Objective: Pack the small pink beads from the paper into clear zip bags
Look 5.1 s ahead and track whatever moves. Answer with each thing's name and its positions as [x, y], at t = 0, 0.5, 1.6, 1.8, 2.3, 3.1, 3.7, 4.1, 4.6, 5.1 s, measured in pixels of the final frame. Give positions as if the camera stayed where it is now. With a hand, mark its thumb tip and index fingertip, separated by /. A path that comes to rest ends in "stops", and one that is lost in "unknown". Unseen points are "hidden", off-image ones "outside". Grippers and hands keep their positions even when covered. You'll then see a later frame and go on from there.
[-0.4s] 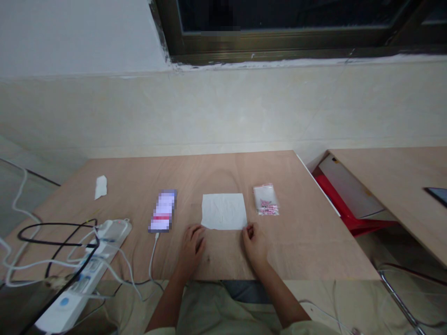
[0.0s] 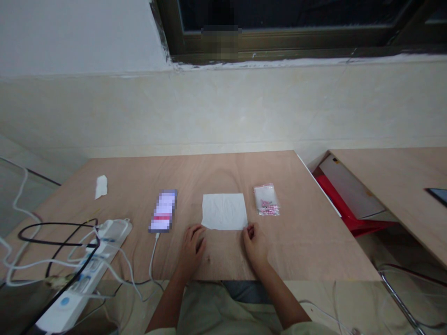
small clear zip bag: [266, 200] [266, 200] [266, 198] [268, 198] [221, 220] [216, 231] [215, 233] [214, 223] stops
left hand: [203, 239]/[206, 230] [203, 240]/[206, 230] [203, 240]/[206, 230] [202, 240]/[205, 231] [214, 221]/[215, 224] [217, 231]/[216, 235] [217, 229]/[214, 233] [209, 222]/[206, 225] [202, 216]/[204, 216] [204, 214]/[203, 220]
right hand: [246, 229]/[246, 233] [246, 228]/[247, 231] [275, 208]/[272, 202] [282, 208]/[279, 202] [234, 222]/[230, 226] [217, 224]/[218, 230] [215, 224]/[218, 229] [223, 222]/[225, 227] [222, 218]/[214, 216] [227, 211]/[227, 214]

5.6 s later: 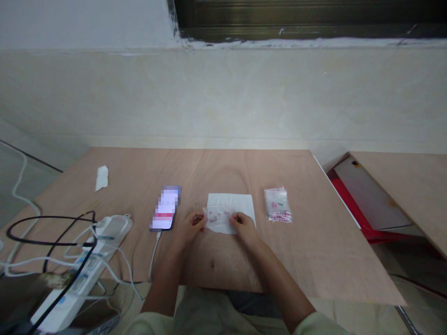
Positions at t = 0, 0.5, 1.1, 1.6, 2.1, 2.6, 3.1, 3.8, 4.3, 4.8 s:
small clear zip bag: [217, 218] [217, 216] [218, 212] [218, 211] [214, 213] [217, 218] [229, 220] [227, 223] [228, 222] [223, 210]
left hand: [208, 218]/[206, 218] [208, 215]/[204, 214] [210, 209]/[207, 215] [210, 209]/[207, 214] [207, 212]/[203, 217] [211, 226]/[208, 226] [222, 207]/[223, 212] [222, 217]/[223, 218] [223, 212]/[224, 217] [206, 203]/[207, 200]
right hand: [231, 218]/[233, 224] [231, 217]/[233, 224] [231, 216]/[232, 222] [231, 214]/[231, 220] [233, 215]/[234, 220] [233, 217]/[232, 219] [238, 206]/[238, 210] [232, 215]/[232, 219] [231, 209]/[233, 216] [230, 208]/[232, 217]

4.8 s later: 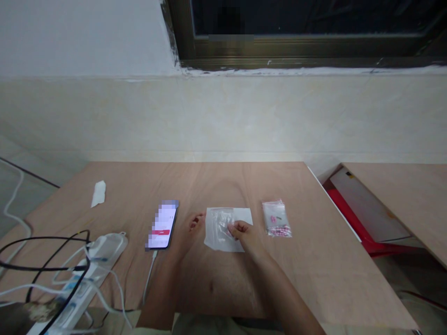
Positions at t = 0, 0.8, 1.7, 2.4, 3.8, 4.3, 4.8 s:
small clear zip bag: [221, 226] [227, 190] stops
small clear zip bag: [277, 219] [280, 219] [236, 229] [218, 244] [215, 237] [214, 235] [213, 231]
left hand: [204, 219]/[206, 215] [202, 236]/[203, 236] [223, 229]/[227, 226] [220, 243]/[214, 249] [205, 232]/[203, 242] [202, 235]/[200, 241] [202, 232]/[201, 232]
right hand: [229, 224]/[231, 232] [258, 201]/[265, 195] [247, 230]/[244, 236] [221, 236]/[224, 245] [228, 231]/[229, 230] [226, 238]/[229, 245] [227, 237]/[227, 243]

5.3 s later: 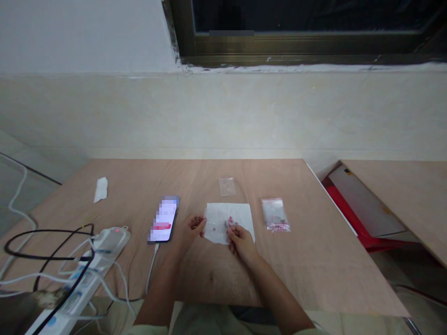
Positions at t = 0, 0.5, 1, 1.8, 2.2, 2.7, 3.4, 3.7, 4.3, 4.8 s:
small clear zip bag: [215, 224] [216, 224] [220, 223] [227, 238] [225, 233] [221, 227] [224, 251] [223, 240] [226, 186] [226, 186]
left hand: [207, 221]/[205, 221] [208, 222]/[205, 222] [206, 236]/[205, 236] [218, 232]/[219, 235] [216, 226]/[217, 228] [215, 221]/[216, 224] [220, 234]/[221, 240] [213, 228]/[215, 231] [204, 228]/[206, 230] [204, 229]/[206, 229]
right hand: [227, 228]/[229, 235] [229, 228]/[230, 233] [233, 224]/[234, 226] [235, 229]/[236, 233] [235, 224]/[236, 230] [228, 218]/[227, 223] [227, 231]/[231, 236] [229, 237]/[229, 240] [230, 185]/[231, 186] [259, 202]/[266, 197]

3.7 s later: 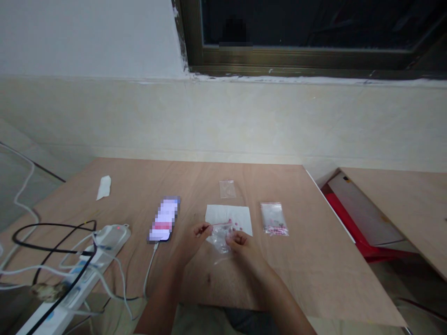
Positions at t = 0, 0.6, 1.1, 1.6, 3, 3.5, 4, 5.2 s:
small clear zip bag: [221, 240] [226, 188] stops
small clear zip bag: [275, 219] [275, 219] [276, 219] [272, 215] [215, 243] [215, 233] [210, 231] [211, 227]
left hand: [212, 228]/[214, 232] [203, 229]/[205, 231] [203, 230]/[205, 230] [205, 229]/[206, 230] [211, 239]/[206, 244] [206, 226]/[206, 229] [203, 227]/[200, 236] [205, 221]/[202, 223]
right hand: [227, 237]/[227, 241] [230, 188]/[231, 188] [258, 205]/[265, 200] [282, 216]/[278, 214] [223, 239]/[223, 244] [226, 228]/[218, 223] [223, 232]/[225, 235] [225, 230]/[226, 236]

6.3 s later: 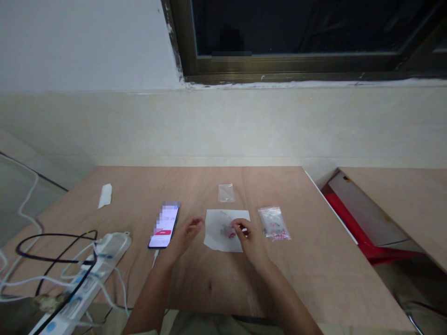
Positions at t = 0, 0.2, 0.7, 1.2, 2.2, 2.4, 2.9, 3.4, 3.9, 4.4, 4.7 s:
small clear zip bag: [222, 229] [222, 234] [222, 241] [226, 259] [227, 208] [225, 191] stops
small clear zip bag: [274, 223] [274, 223] [274, 223] [274, 223] [274, 223] [274, 223] [274, 223] [271, 221] [232, 236] [224, 233] [219, 237]
left hand: [204, 226]/[205, 223] [216, 223]/[218, 224] [215, 234]/[216, 238] [221, 241]/[222, 246] unknown
right hand: [234, 224]/[231, 227] [232, 224]/[230, 221] [232, 230]/[233, 236] [227, 236]/[227, 241] [231, 210]/[233, 217] [229, 192]/[230, 197] [241, 196]/[245, 192] [276, 229]/[273, 227] [243, 240]/[241, 241] [232, 227]/[234, 230] [220, 236]/[222, 243]

